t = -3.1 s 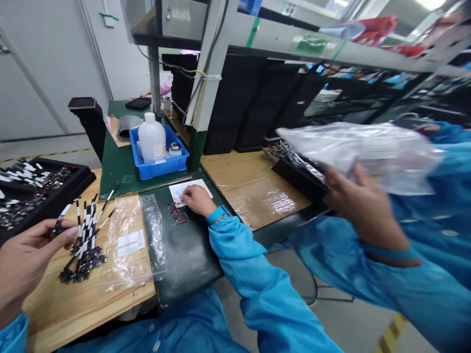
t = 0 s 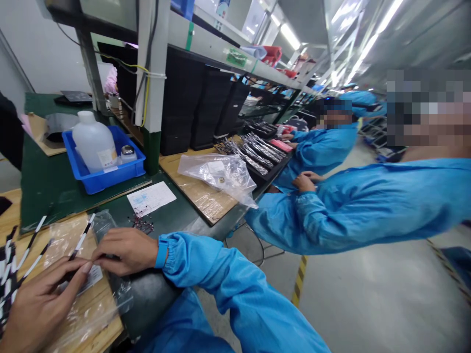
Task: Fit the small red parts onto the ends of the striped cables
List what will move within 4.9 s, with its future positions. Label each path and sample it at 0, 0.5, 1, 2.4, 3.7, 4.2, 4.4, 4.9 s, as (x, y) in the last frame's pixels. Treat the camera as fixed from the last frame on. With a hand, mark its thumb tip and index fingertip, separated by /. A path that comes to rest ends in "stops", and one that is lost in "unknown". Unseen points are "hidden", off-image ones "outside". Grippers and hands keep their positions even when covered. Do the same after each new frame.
black-and-white striped cable: (82, 239) (75, 231) (74, 238) (77, 235) (49, 248) (41, 249) (43, 247) (52, 244)
left hand: (90, 268)/(89, 263) (81, 256)/(83, 236) (83, 253)/(68, 231) (86, 254)/(86, 250) (91, 256)/(92, 252) (78, 250)/(77, 249) (79, 250)/(79, 249) (83, 251)/(83, 251)
right hand: (95, 262)/(95, 260) (100, 248)/(99, 253) (98, 249)/(98, 253) (100, 248)/(100, 252) (98, 248)/(89, 237) (105, 240)/(103, 241) (99, 258)/(100, 256) (103, 241)/(101, 247)

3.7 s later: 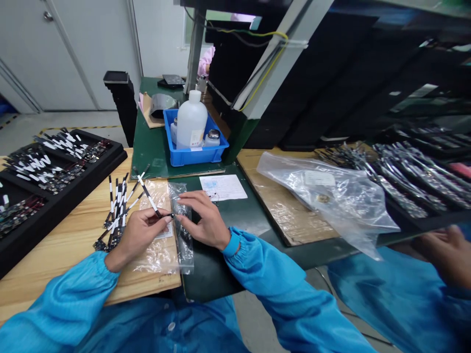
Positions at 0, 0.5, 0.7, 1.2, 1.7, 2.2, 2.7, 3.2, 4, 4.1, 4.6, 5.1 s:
black-and-white striped cable: (150, 200) (145, 198) (146, 197) (150, 197) (163, 197) (163, 201) (159, 198) (159, 198) (161, 193) (158, 194) (152, 194) (152, 198)
left hand: (173, 219)/(172, 215) (167, 210)/(163, 208) (166, 210)/(163, 209) (168, 213)/(165, 211) (172, 217)/(170, 224) (171, 216)/(166, 229) (169, 215)/(168, 213) (169, 215)/(169, 214) (174, 218)/(170, 216) (173, 218)/(170, 215) (173, 218)/(171, 215) (172, 216)/(169, 211)
right hand: (180, 215)/(177, 204) (183, 211)/(182, 211) (174, 223)/(175, 221) (181, 211)/(179, 215) (178, 215)/(177, 220) (175, 221)/(172, 223) (178, 216)/(178, 220) (177, 219)/(179, 222) (177, 218)/(179, 221) (179, 216)/(179, 221) (179, 215)/(177, 217) (180, 215)/(178, 215)

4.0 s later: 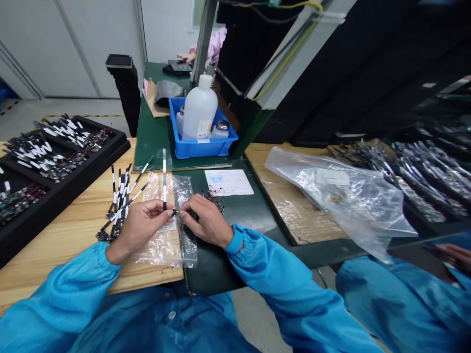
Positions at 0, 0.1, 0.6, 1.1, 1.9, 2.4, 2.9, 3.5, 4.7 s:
black-and-white striped cable: (165, 186) (162, 187) (156, 186) (156, 190) (144, 216) (143, 215) (143, 209) (72, 171) hidden
left hand: (178, 212)/(174, 210) (178, 212)/(174, 209) (177, 212)/(175, 208) (176, 210)/(173, 205) (177, 221)/(179, 208) (175, 222)/(182, 211) (175, 219)/(181, 208) (84, 187)/(89, 178) (109, 237)/(105, 230)
right hand: (182, 212)/(183, 216) (183, 211)/(183, 215) (183, 210)/(181, 211) (185, 209)/(182, 210) (187, 208)/(187, 200) (188, 209)/(185, 202) (186, 209)/(184, 208) (188, 210)/(187, 210) (208, 189)/(208, 189)

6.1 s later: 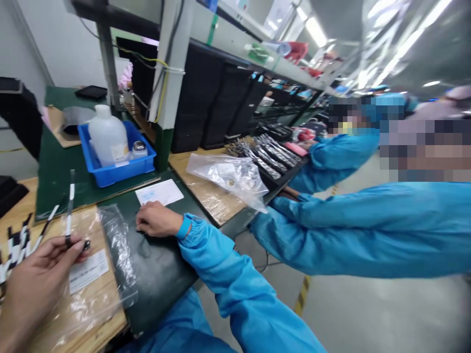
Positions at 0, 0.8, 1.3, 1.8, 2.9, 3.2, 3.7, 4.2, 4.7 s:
black-and-white striped cable: hidden hidden (89, 229) (93, 232) (88, 232) (90, 231) (84, 228) (82, 229) (80, 227)
right hand: (137, 228)/(141, 227) (116, 231)/(112, 222) (105, 251)/(96, 234) (105, 253)/(98, 246) (106, 252)/(105, 255) (105, 253)/(106, 253) (107, 246)/(112, 243) (109, 243)/(113, 242) (110, 241)/(112, 243)

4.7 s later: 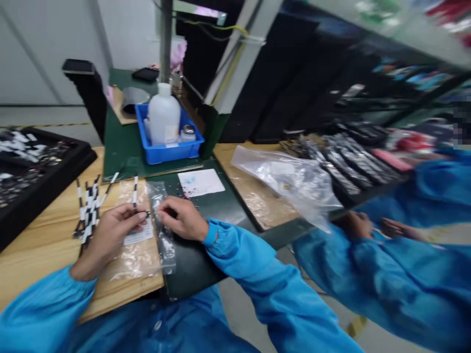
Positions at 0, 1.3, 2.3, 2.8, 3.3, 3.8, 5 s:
black-and-white striped cable: (135, 196) (135, 198) (135, 193) (135, 197) (132, 197) (126, 195) (118, 211)
left hand: (147, 215)/(143, 212) (148, 217)/(146, 215) (150, 219)/(146, 219) (150, 217)/(146, 217) (148, 215)/(144, 215) (145, 213)/(142, 212) (152, 223)/(154, 218)
right hand: (158, 215)/(159, 216) (156, 214)/(158, 218) (157, 216)/(159, 219) (157, 216)/(159, 219) (154, 216)/(152, 210) (155, 217)/(150, 213) (160, 211)/(161, 195)

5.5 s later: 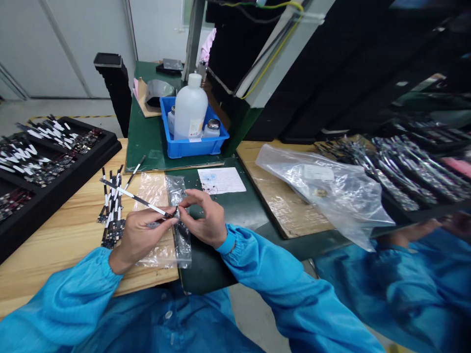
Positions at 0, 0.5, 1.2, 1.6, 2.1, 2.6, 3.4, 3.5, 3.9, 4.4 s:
black-and-white striped cable: (143, 202) (143, 204) (148, 185) (3, 159) outside hidden hidden hidden hidden hidden
black-and-white striped cable: hidden hidden hidden hidden hidden hidden (110, 218) (110, 219) (110, 220) (102, 224)
left hand: (175, 219)/(176, 213) (175, 220)/(175, 213) (163, 201)/(163, 198) (56, 191)/(52, 179) outside (56, 240)/(56, 235) (121, 231)/(98, 243) (120, 232)/(99, 243) (118, 241)/(98, 246) (115, 243)/(92, 252)
right hand: (183, 206)/(184, 191) (182, 207)/(184, 199) (188, 200)/(188, 192) (186, 201)/(187, 194) (182, 204)/(181, 199) (187, 200)/(185, 198) (213, 177)/(210, 177) (215, 178)/(210, 179) (210, 179)/(208, 178) (211, 179)/(208, 181)

